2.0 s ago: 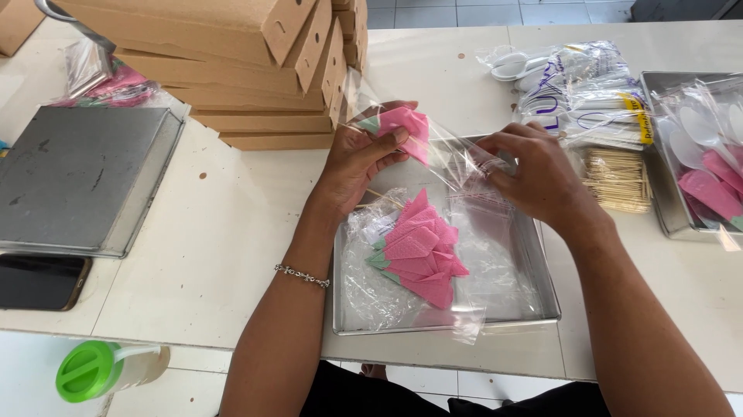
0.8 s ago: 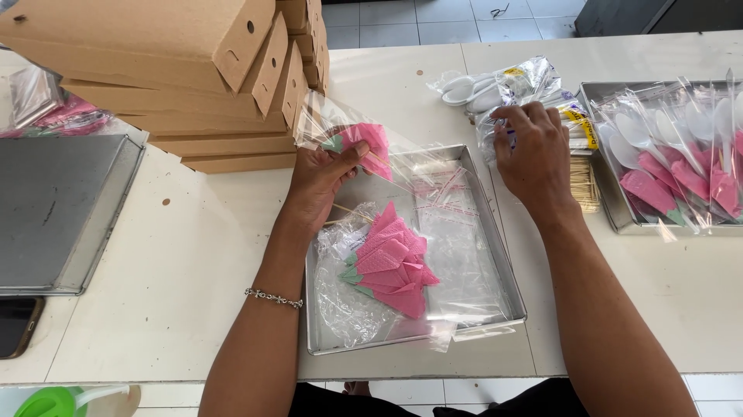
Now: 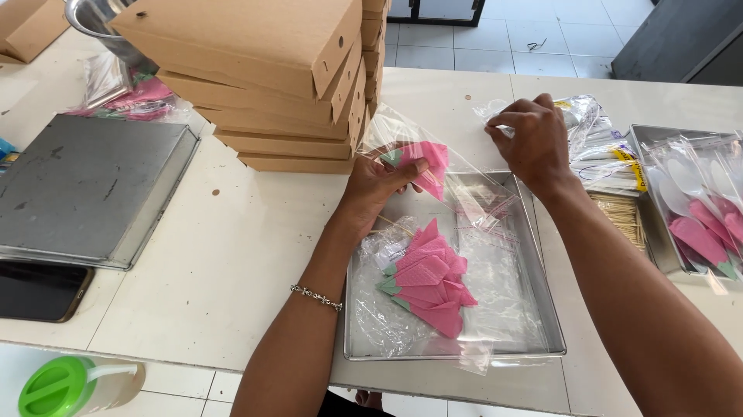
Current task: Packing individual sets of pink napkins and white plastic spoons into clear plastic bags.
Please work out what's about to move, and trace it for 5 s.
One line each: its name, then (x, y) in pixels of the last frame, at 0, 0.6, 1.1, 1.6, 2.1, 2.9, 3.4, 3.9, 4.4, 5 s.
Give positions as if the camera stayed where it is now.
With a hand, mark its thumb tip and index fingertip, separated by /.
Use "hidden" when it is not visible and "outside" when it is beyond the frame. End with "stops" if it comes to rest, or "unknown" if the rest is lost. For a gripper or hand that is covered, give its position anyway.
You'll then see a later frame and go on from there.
clear plastic bag with pink napkin inside: (427, 168) (432, 168) (431, 170) (428, 167) (431, 165) (430, 158) (431, 156) (426, 157) (432, 167) (463, 179)
white plastic spoon: hidden (567, 111) (591, 148) (550, 169) (506, 173) (462, 171) (442, 166) (428, 168) (428, 174) (465, 192)
left hand: (420, 169)/(415, 155) (424, 171)/(420, 162) (424, 158)/(426, 162) (421, 156)/(422, 154) (421, 156)/(419, 169) (422, 151)/(424, 148) (423, 149)/(423, 147) (425, 149)/(430, 154) (435, 166)/(434, 183) (435, 178)/(439, 166)
right hand: (494, 128)/(493, 125) (530, 94)/(528, 90) (662, 122)/(651, 120) (623, 139)/(596, 149) (551, 170)/(545, 152) (521, 163)/(530, 159) (505, 173)/(510, 153) (490, 184)/(497, 178) (518, 164)/(537, 143) (529, 175)/(534, 149)

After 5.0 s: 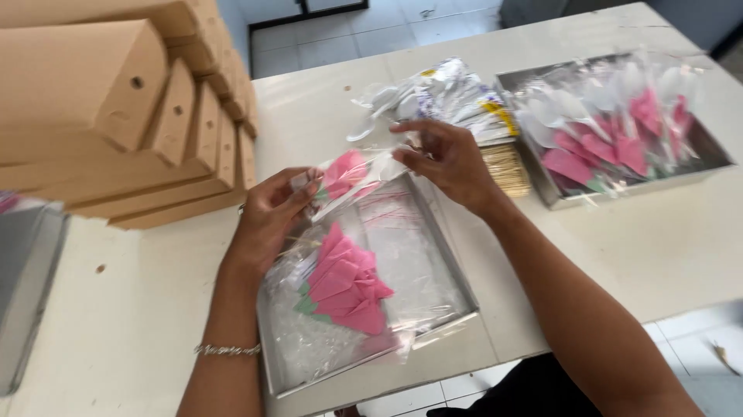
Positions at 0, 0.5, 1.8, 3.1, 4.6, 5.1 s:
clear plastic bag with pink napkin inside: (354, 174) (341, 168) (606, 129) stops
white plastic spoon: (361, 185) (350, 172) (624, 131) stops
left hand: (313, 186)/(317, 171) (317, 198)/(312, 179) (306, 194)/(320, 194) (301, 357)/(307, 323) (297, 361)/(307, 338) (293, 354)/(306, 332)
right hand: (398, 156)/(394, 130) (365, 189)/(357, 159) (524, 228)/(513, 209) (470, 289)/(464, 290) (469, 259)/(451, 228) (458, 267)/(449, 241)

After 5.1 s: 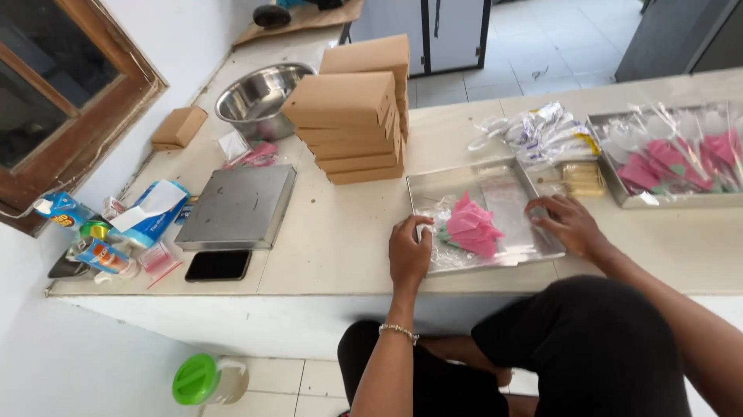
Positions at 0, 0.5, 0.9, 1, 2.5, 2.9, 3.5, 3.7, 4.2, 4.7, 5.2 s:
clear plastic bag: hidden hidden hidden hidden hidden hidden (513, 215) (515, 214) (516, 207) (507, 189) (499, 181)
left hand: (425, 231)/(432, 223) (428, 231)/(436, 224) (430, 226)/(439, 221) (428, 224)/(437, 219) (415, 224)/(424, 216) (415, 225)/(426, 219) (418, 226)/(427, 220) (418, 225)/(427, 219) (419, 226)/(430, 223) (452, 191)/(458, 185) (487, 170)/(485, 160)
right hand: (530, 219)/(527, 206) (535, 222)/(528, 211) (543, 224)/(531, 214) (544, 225)/(533, 217) (556, 206)/(541, 202) (516, 191)/(509, 184) (510, 229)/(497, 195) (512, 225)/(500, 195) (510, 210)/(508, 203) (497, 187)/(485, 166) (494, 183)/(488, 158)

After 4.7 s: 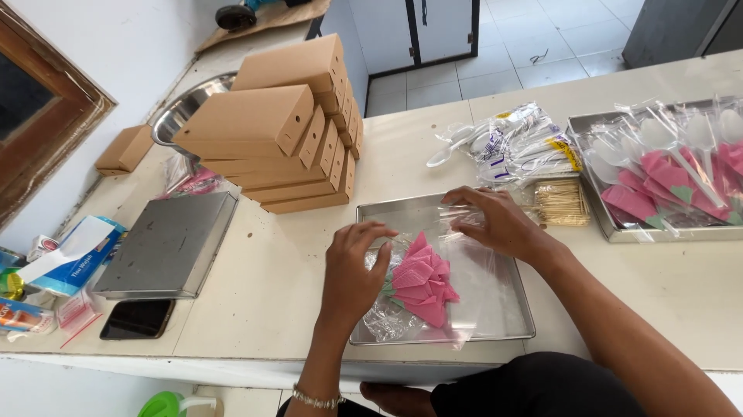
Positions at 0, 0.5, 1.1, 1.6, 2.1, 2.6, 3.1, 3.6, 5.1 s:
clear plastic bag: (467, 229) (456, 222) (440, 215) (438, 212) (446, 200) (448, 198) (442, 211) (432, 209) (429, 208)
left hand: (386, 243)/(396, 233) (439, 208)/(438, 194) (417, 203)/(430, 163) (426, 197)/(426, 180) (435, 202)/(432, 185) (414, 184)/(407, 171) (432, 202)/(435, 198) (422, 200)/(426, 199) (426, 210)/(423, 199)
right hand: (455, 226)/(439, 201) (450, 222)/(441, 192) (445, 187)/(477, 138) (452, 190)/(448, 172) (475, 165)/(475, 165) (465, 181)/(471, 182) (463, 188)/(461, 186) (456, 189)/(454, 187) (445, 203)/(439, 190)

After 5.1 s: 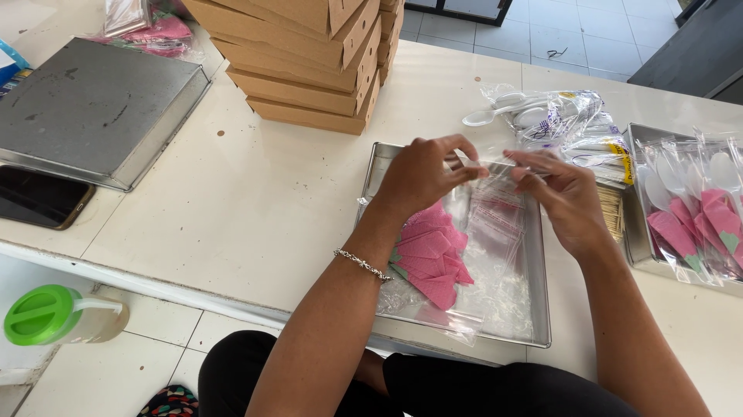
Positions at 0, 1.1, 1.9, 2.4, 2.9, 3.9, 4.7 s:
clear plastic bag: (485, 174) (451, 141) (482, 161) (480, 163) (484, 171) (462, 156) (465, 156)
left hand: (483, 174)/(478, 160) (476, 142)/(481, 147) (481, 135)/(490, 156) (481, 136)/(483, 143) (474, 139)/(478, 151) (451, 115)/(470, 146) (469, 132)/(477, 144)
right hand: (511, 173)/(505, 156) (501, 180)/(491, 149) (475, 189)/(487, 150) (497, 178)/(479, 156) (482, 182)/(475, 162) (472, 189)/(471, 172) (471, 197)/(476, 153)

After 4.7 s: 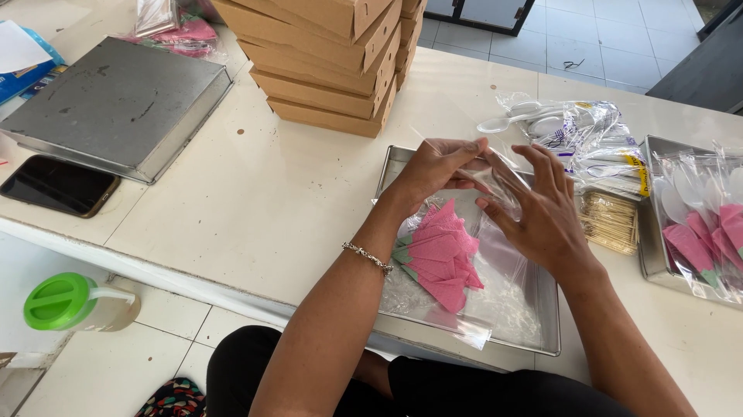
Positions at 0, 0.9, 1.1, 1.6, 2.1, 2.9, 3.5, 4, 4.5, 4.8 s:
clear plastic bag: (478, 162) (463, 140) (475, 147) (455, 135) (460, 138) (465, 159) (479, 163) (471, 158) (466, 153) (467, 153)
folded pink napkin with green tip: hidden (439, 263) (463, 238) (545, 174) (545, 178) (526, 180) (522, 177) (521, 173) (511, 167) (511, 168)
left hand: (484, 139)/(490, 151) (474, 133)/(480, 139) (477, 132)/(483, 138) (457, 116)/(462, 127) (463, 119)/(468, 128) (487, 144)/(486, 138) (493, 152)/(493, 140) (489, 142)/(489, 134) stops
right hand: (483, 203)/(489, 159) (432, 266)/(425, 251) (451, 245)/(449, 232) (536, 178)/(556, 163) (540, 175)/(548, 144) (534, 172)/(539, 153) (531, 176)/(549, 159) (523, 178)/(532, 170) (534, 164)/(526, 170) (527, 174)/(526, 172)

